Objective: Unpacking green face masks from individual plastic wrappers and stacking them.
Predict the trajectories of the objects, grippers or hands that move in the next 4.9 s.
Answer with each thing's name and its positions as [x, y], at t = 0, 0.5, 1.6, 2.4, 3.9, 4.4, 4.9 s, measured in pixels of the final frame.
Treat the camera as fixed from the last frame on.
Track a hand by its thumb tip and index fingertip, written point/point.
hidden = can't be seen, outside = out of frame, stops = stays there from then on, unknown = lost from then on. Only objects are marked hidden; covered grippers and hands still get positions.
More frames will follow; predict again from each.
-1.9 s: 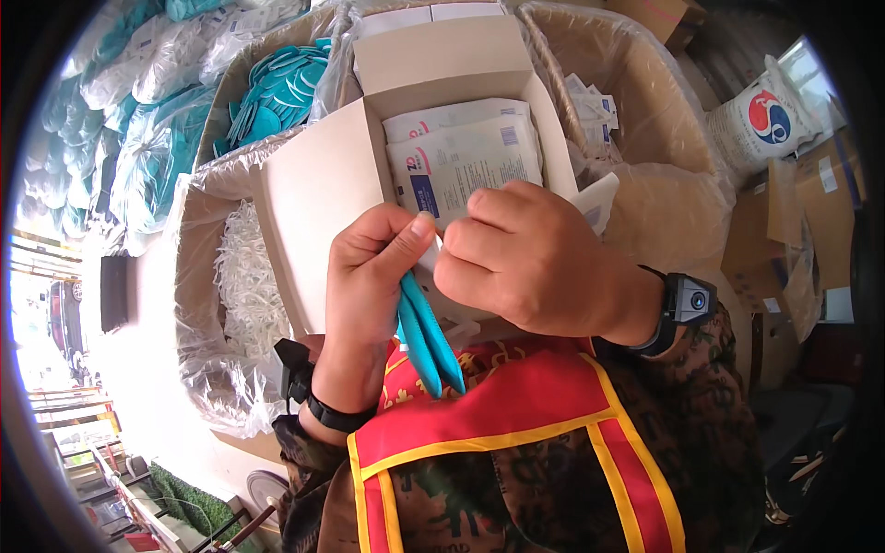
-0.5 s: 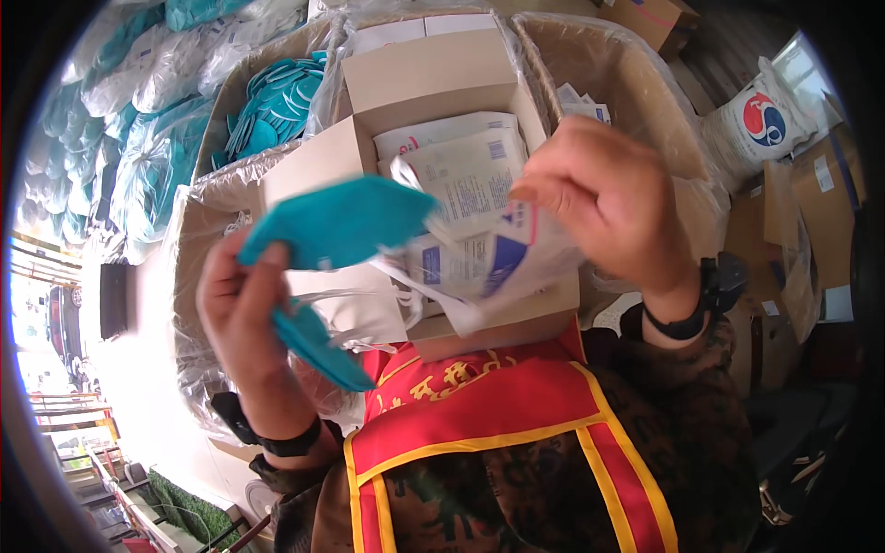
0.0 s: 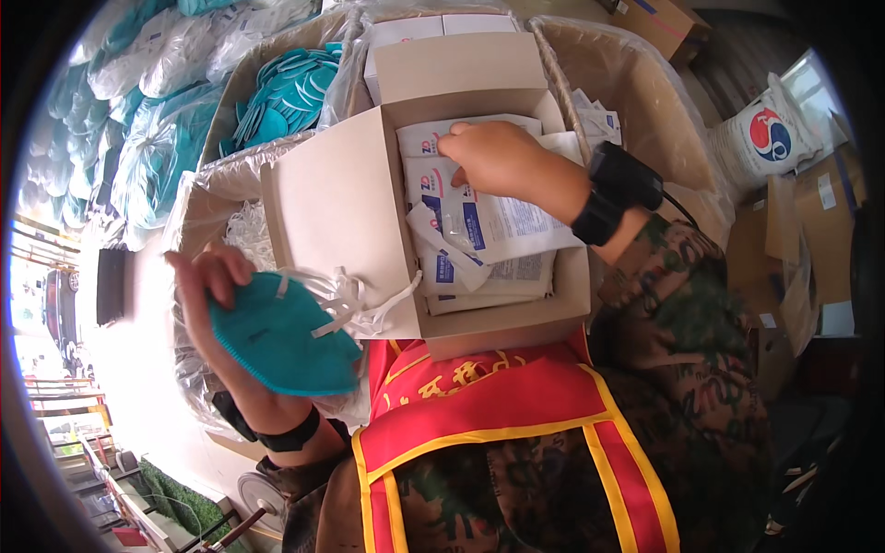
stack of teal face masks: [285, 336] [403, 320] [410, 371] [277, 338] [407, 308] [357, 309] [396, 352]
white printed mask wrapper: [449, 147] [520, 274] [514, 321] [493, 210] hidden hidden hidden
white printed mask wrapper: hidden [474, 160] [474, 160] [435, 161] [510, 237] [513, 309] [560, 310]
left hand: [169, 265]/[220, 296] [437, 241]/[438, 231] [447, 316]/[454, 276] [175, 275]/[207, 285] [389, 197]/[392, 224] [376, 258]/[368, 215] [400, 293]/[406, 270]
right hand: [455, 178]/[452, 163] [489, 229]/[496, 219] [494, 286]/[504, 270] [451, 160]/[450, 138] [491, 332]/[493, 322] [547, 282]/[559, 282] [569, 260]/[554, 239]

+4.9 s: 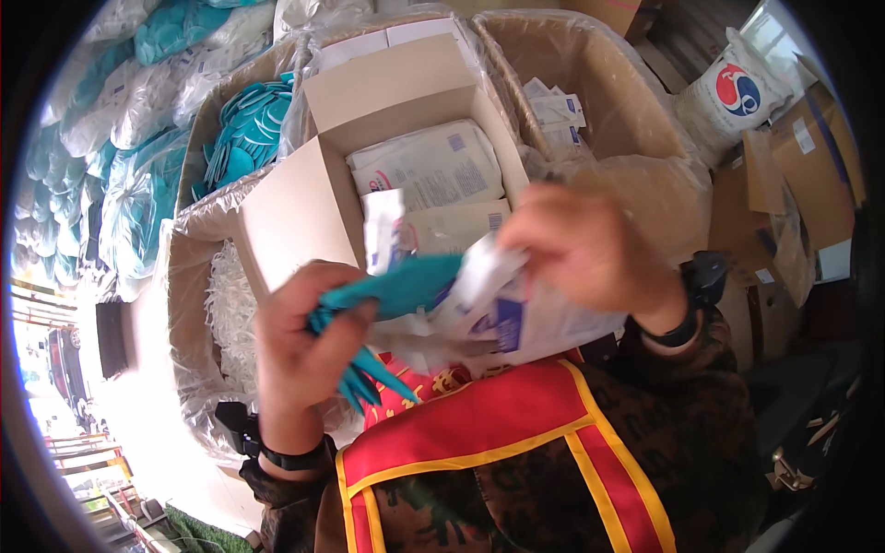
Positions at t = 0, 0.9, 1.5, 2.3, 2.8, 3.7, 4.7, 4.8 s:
stack of teal face masks: [359, 366] [302, 343] [343, 350] [374, 323] [389, 376] [351, 278] [385, 223] [382, 232]
white printed mask wrapper: [454, 228] [454, 228] [424, 269] [425, 301] [441, 288] [549, 104] hidden hidden
left hand: [357, 309]/[360, 287] [181, 295]/[230, 315] [343, 276]/[334, 257] [343, 198]/[350, 230] [434, 315]/[424, 276] [331, 237]/[328, 226] [373, 270]/[271, 169] [373, 259]/[275, 172]
right hand: [521, 258]/[498, 239] [443, 198]/[430, 177] [439, 246]/[442, 232] [490, 436]/[503, 404] [437, 253]/[434, 252] [544, 32]/[532, 13] [454, 288]/[430, 116] [449, 308]/[425, 136]

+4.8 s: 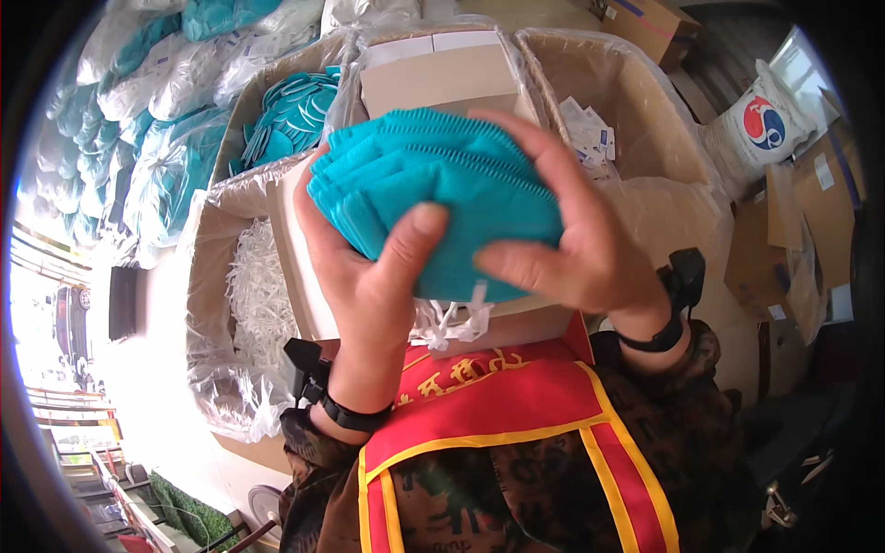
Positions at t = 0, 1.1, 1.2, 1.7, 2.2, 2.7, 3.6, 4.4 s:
stack of teal face masks: [436, 196] [416, 186] [398, 177] [264, 164] [258, 157] [474, 369] [460, 384] [370, 337]
left hand: [430, 212]/[339, 139] [432, 258]/[432, 195] [411, 243]/[411, 182] [251, 220]/[317, 166] [246, 215]/[319, 174] [434, 364]/[454, 329] [411, 381]/[430, 330] [336, 345]/[328, 314]
right hand: [487, 271]/[480, 122] [468, 228]/[449, 102] [477, 236]/[458, 93] [498, 220]/[476, 197] [464, 301]/[455, 311] [488, 301]/[487, 291] [535, 355]/[552, 332] [651, 367]/[671, 349]

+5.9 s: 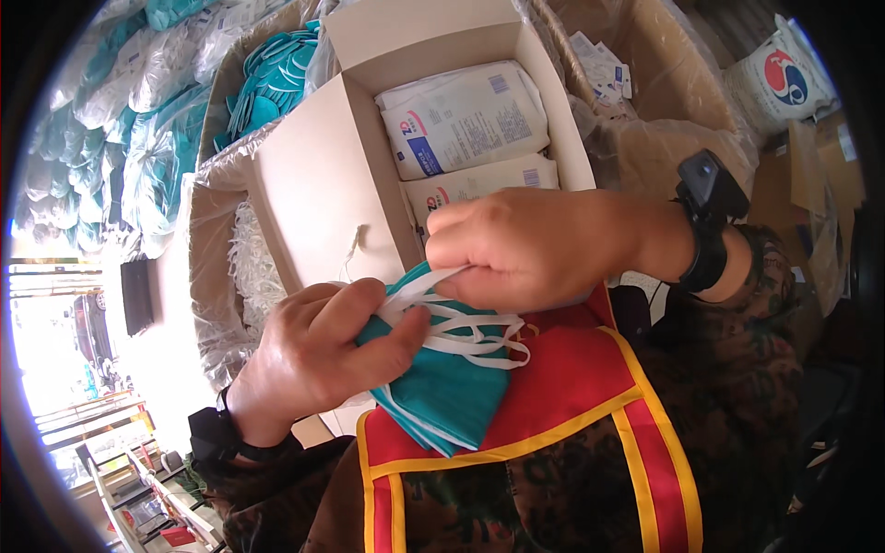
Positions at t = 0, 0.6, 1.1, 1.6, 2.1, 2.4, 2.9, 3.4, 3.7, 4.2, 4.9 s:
stack of teal face masks: [442, 373] [452, 367] [427, 396] [239, 282] [157, 180] [159, 121] [171, 124] [168, 131] [169, 137] [217, 115] [184, 128]
left hand: [387, 355]/[415, 319] [389, 346]/[417, 310] [370, 375]/[371, 344] [231, 304]/[212, 277] [173, 275]/[199, 215] [158, 184]/[214, 78] [176, 165]/[216, 101] [170, 168]/[210, 103] [169, 177]/[210, 97] [190, 170]/[246, 93] [178, 179]/[224, 98]
right hand: [451, 285]/[463, 273] [459, 292]/[465, 282] [629, 375]/[649, 351] [713, 226]/[708, 247] [450, 124]/[442, 180] [390, 194]/[390, 254] [411, 261]/[403, 316] [428, 233]/[413, 313] [418, 289]/[422, 330] [405, 328]/[389, 310] [412, 304]/[402, 324]

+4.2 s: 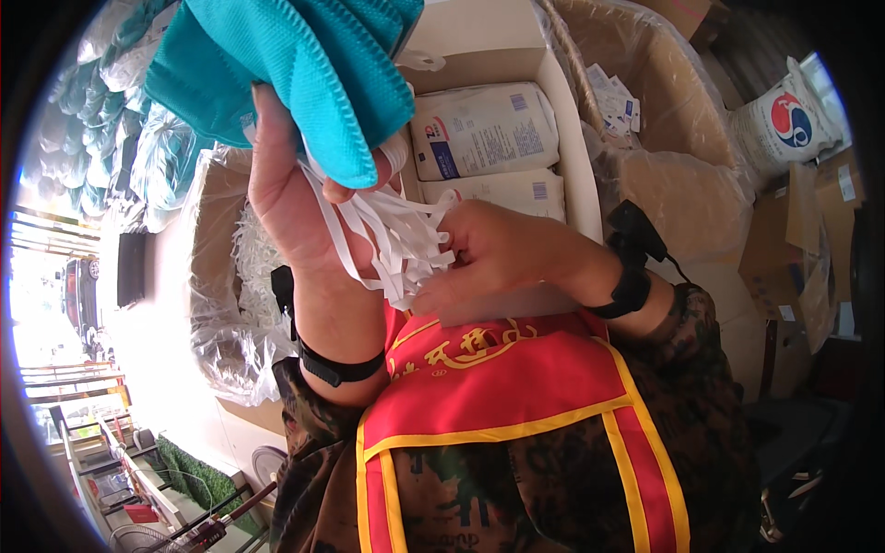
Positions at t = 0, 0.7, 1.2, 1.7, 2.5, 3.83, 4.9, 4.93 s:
stack of teal face masks: [288, 76] [253, 80] [267, 82] [264, 84] [258, 93] [471, 365] [297, 288] [294, 299]
left hand: [254, 117]/[324, 62] [236, 125]/[295, 64] [238, 128]/[296, 74] [240, 125]/[303, 68] [239, 123]/[288, 71] [440, 325]/[453, 265] [308, 313]/[292, 286] [295, 301]/[277, 278]
right hand: [418, 301]/[402, 286] [427, 278]/[413, 300] [401, 300]/[401, 322] [421, 278]/[419, 290] [455, 269]/[440, 293] [506, 250]/[515, 256] [703, 295]/[707, 304] [712, 263]/[713, 284]

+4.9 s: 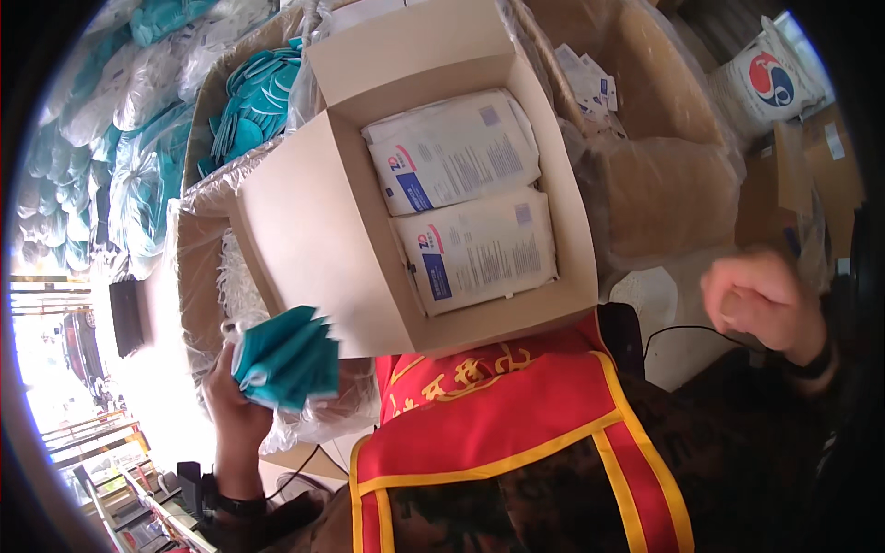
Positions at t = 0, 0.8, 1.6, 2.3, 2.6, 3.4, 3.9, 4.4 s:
stack of teal face masks: [286, 359] [186, 155] [227, 188] [187, 241] [146, 283] [109, 275] [101, 299] [106, 287]
left hand: [287, 362]/[265, 339] [183, 213]/[236, 117] [206, 257]/[268, 193] [180, 262]/[187, 234] [170, 293]/[184, 242] [150, 272]/[178, 240] [180, 297]/[166, 220] [160, 288]/[177, 214]
right hand: [716, 306]/[716, 323] [493, 241]/[491, 276] [485, 257]/[486, 275] [735, 170]/[725, 187] [591, 231]/[579, 256] [434, 296]/[422, 318] [400, 326]/[371, 294] [410, 341]/[398, 332]

